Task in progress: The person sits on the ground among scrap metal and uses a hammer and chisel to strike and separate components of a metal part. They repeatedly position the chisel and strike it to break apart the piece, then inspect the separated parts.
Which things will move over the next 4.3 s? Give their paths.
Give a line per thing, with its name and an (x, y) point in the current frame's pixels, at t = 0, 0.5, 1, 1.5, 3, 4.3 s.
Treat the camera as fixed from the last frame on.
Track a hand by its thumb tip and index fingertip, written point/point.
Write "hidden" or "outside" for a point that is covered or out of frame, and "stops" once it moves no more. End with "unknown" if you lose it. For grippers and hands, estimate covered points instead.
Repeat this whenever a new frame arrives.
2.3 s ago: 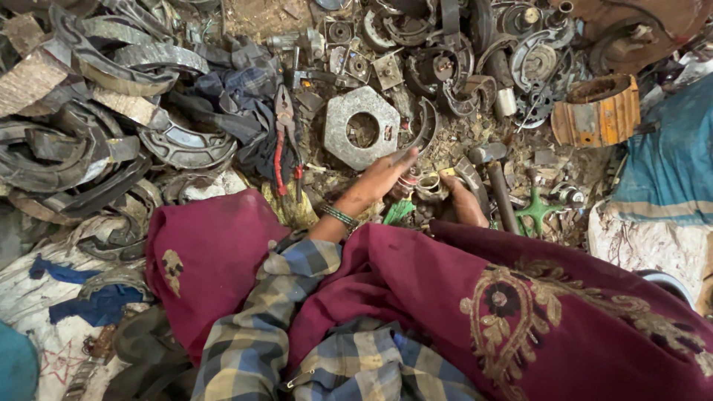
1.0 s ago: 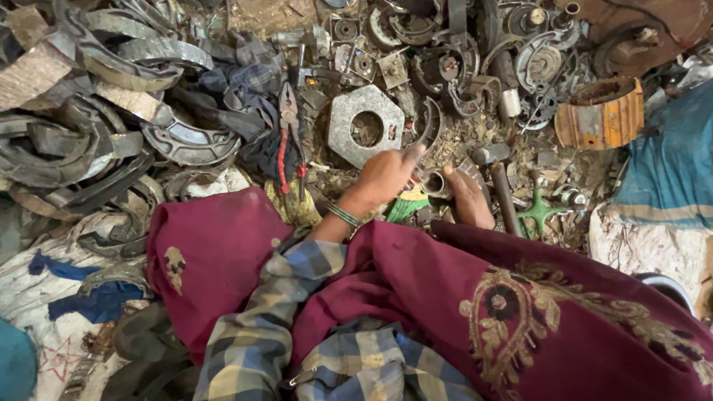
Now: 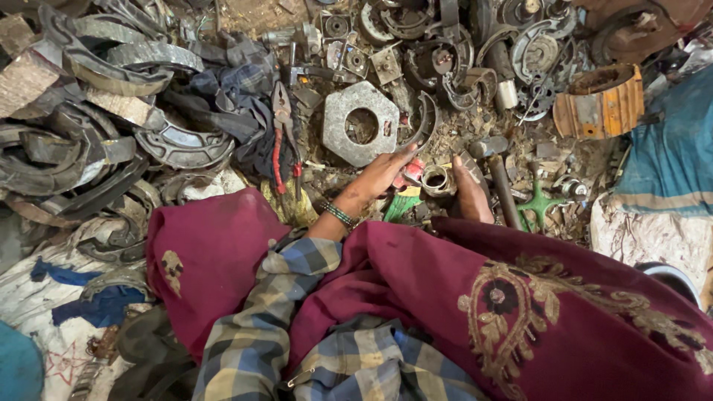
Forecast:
small metal part with red plastic cap: (413, 170) (415, 166) (413, 163) (416, 164) (417, 171) (439, 222)
metal ring collar: (437, 180) (440, 175) (435, 177) (438, 176) (437, 175) (494, 158)
left hand: (413, 144)/(422, 167) (417, 147)/(416, 163) (412, 141)/(417, 142) (419, 152)/(412, 156) (423, 151)/(422, 164) (449, 196)/(436, 213)
right hand: (461, 160)/(439, 174) (458, 162)/(439, 157) (451, 194)/(438, 157) (464, 157)/(450, 169) (455, 184)/(441, 161) (472, 159)/(503, 138)

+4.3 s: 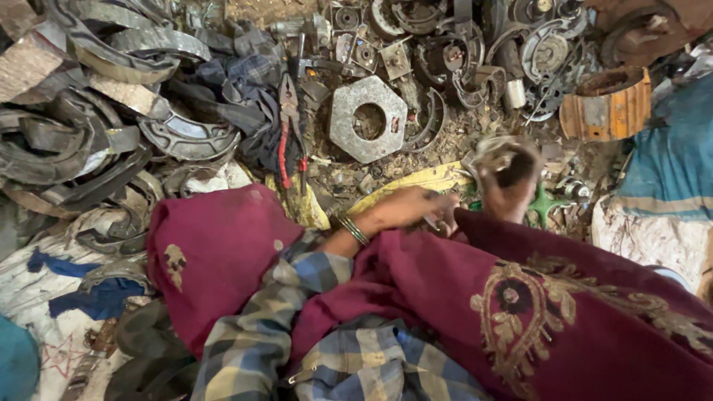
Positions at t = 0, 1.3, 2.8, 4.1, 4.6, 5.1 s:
small metal part with red plastic cap: (439, 221) hidden (455, 209) (357, 86) (347, 86) (399, 133)
left hand: (450, 196)/(436, 212) (361, 88)/(367, 90) (461, 232)/(469, 168) (363, 102)/(352, 81) (357, 109)/(333, 64) (382, 151)/(384, 116)

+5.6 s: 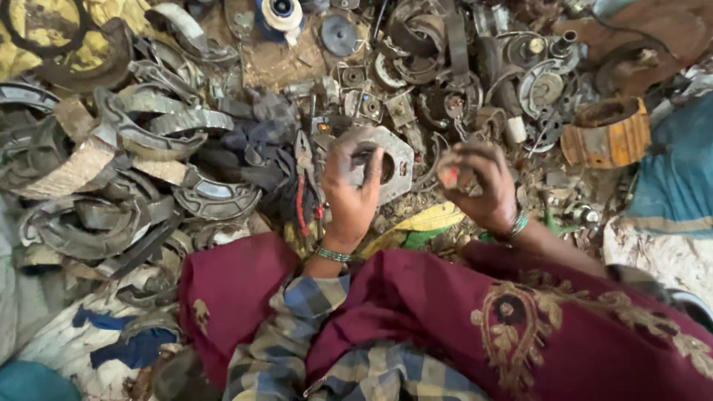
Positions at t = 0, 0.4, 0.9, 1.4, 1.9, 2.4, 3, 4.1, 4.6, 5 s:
small metal part with red plastic cap: (451, 176) (410, 202) (404, 205) (566, 247) hidden hidden hidden hidden hidden hidden
rusty metal bracket with silver fitting: hidden hidden hidden hidden hidden hidden hidden hidden (468, 26) (485, 16)
left hand: (381, 152)/(370, 133) (382, 153)/(369, 133) (387, 158)/(376, 140) (342, 161)/(333, 145) (325, 159)/(318, 146) (349, 153)/(342, 136) (343, 135)/(338, 121) (323, 146)/(315, 126) stops
right hand: (435, 187)/(452, 157) (413, 209)/(412, 189) (417, 212)/(412, 191) (538, 243)/(561, 239) (676, 388)/(697, 395) (663, 311)/(681, 286) (510, 200)/(492, 176) unknown

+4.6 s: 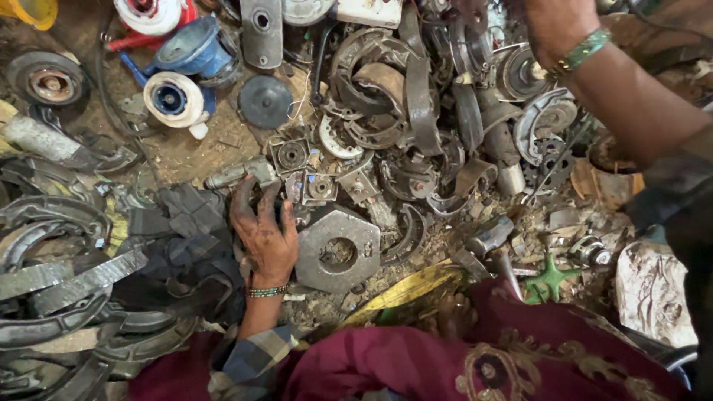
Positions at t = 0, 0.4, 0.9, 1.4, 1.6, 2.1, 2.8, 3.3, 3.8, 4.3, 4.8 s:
rusty metal bracket with silver fitting: (472, 16) (495, 16) (481, 52) (446, 218) (426, 292) (428, 293) (423, 288) (424, 293) (428, 297) (433, 300) (429, 315)
left hand: (289, 203)/(274, 184) (288, 199)/(275, 181) (288, 199)/(277, 180) (386, 256)/(370, 234) (408, 305)/(421, 287) (415, 305)/(410, 274) (405, 311)/(413, 273) (405, 327)/(417, 278) (411, 341)/(422, 291) (415, 341)/(426, 301) (418, 349)/(412, 317)
right hand: outside outside (514, 5)/(503, 16) (460, 181)/(444, 190) (431, 251)/(418, 251) (465, 303)/(445, 281) (449, 304)/(448, 281) (453, 306)/(451, 280) (455, 304)/(452, 278) (458, 306)/(451, 281) (454, 309)/(439, 294)

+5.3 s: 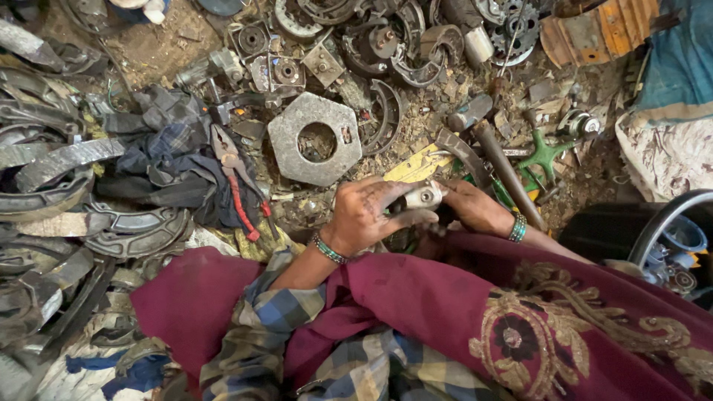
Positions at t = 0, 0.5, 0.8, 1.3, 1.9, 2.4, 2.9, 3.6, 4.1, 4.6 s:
rusty metal bracket with silver fitting: (424, 197) (422, 193) (421, 191) (424, 184) (639, 116) (613, 130) (618, 139) (654, 124) (632, 122) (640, 118)
left hand: (428, 221)/(416, 185) (406, 177)/(395, 167) (397, 166)/(387, 168) (393, 163)/(382, 155) (371, 157)/(365, 138) (367, 160)/(362, 142) (370, 162)/(365, 145) (370, 165)/(367, 147) stops
right hand: (442, 197)/(428, 193) (445, 180)/(434, 193) (445, 179)/(437, 201) (448, 175)/(435, 186) (650, 117)/(642, 126) (633, 118)/(634, 131) (638, 128)/(622, 130) (673, 119)/(663, 120) (650, 119)/(652, 128) (654, 115)/(658, 132)

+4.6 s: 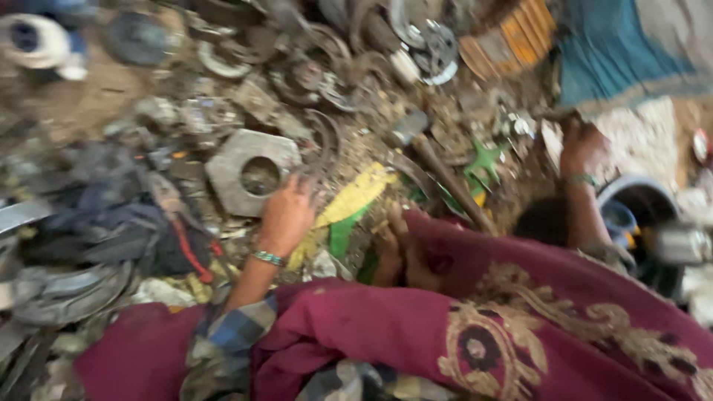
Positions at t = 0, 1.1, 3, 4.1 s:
left hand: (320, 195)/(314, 178) (285, 162)/(284, 147) (183, 137)/(138, 126) (185, 141)/(141, 129)
right hand: (571, 112)/(578, 126) (416, 198)/(396, 192) outside unknown

